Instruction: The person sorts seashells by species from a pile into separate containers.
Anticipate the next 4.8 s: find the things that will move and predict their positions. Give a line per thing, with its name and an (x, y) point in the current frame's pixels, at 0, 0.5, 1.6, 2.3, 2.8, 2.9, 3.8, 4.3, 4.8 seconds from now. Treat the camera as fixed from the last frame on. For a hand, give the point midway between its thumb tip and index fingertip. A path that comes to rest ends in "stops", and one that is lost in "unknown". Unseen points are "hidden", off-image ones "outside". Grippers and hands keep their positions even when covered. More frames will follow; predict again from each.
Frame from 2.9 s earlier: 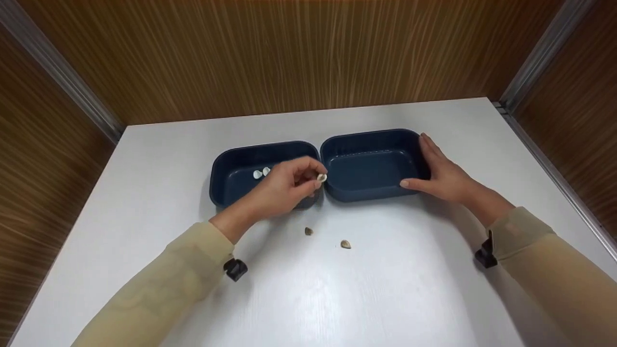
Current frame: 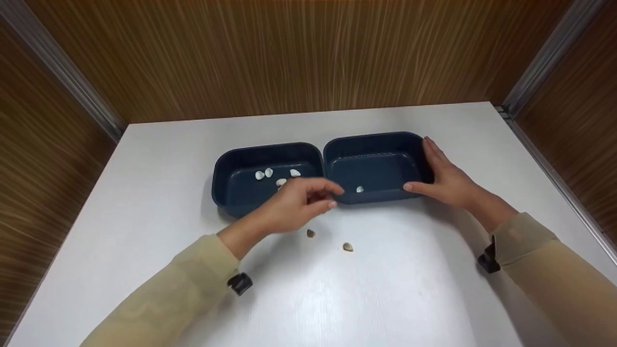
left hand: (344, 198) (320, 229) (315, 233) (314, 234) (315, 234) (315, 234) (314, 236) stops

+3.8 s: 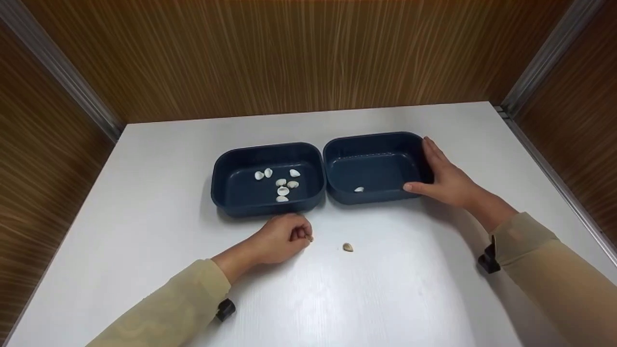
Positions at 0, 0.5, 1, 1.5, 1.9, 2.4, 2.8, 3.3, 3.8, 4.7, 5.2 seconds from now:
small brown seashell: (310, 239) (311, 238) (312, 241) (311, 241) (311, 241) (312, 241) (311, 240) (312, 239) (310, 246) (310, 237) (327, 215)
left hand: (314, 236) (314, 237) (316, 240) (315, 240) (315, 240) (316, 240) (316, 239) (315, 235) (315, 237) (316, 236) (335, 214)

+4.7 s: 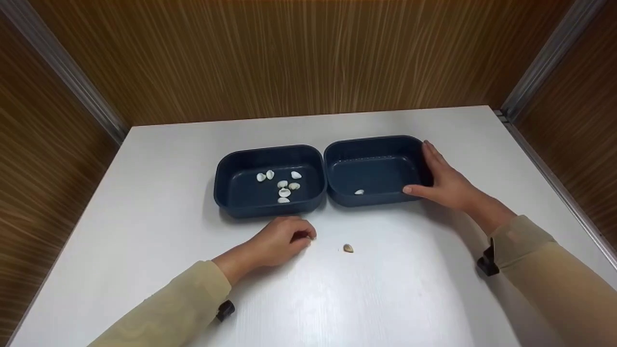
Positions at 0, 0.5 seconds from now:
small brown seashell: (310, 238) (327, 216)
left hand: (317, 237) (335, 215)

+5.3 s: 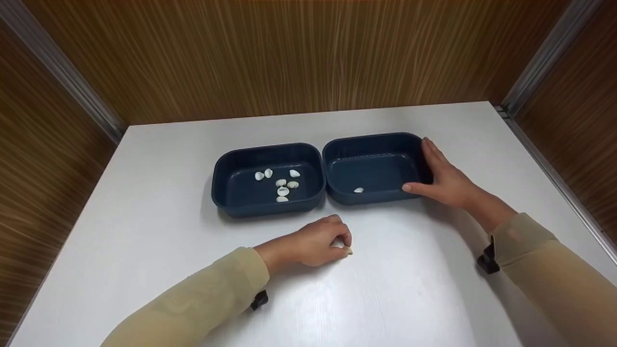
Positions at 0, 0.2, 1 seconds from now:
small tan seashell: (349, 252) (348, 250) (358, 209)
left hand: (352, 248) (352, 246) (362, 207)

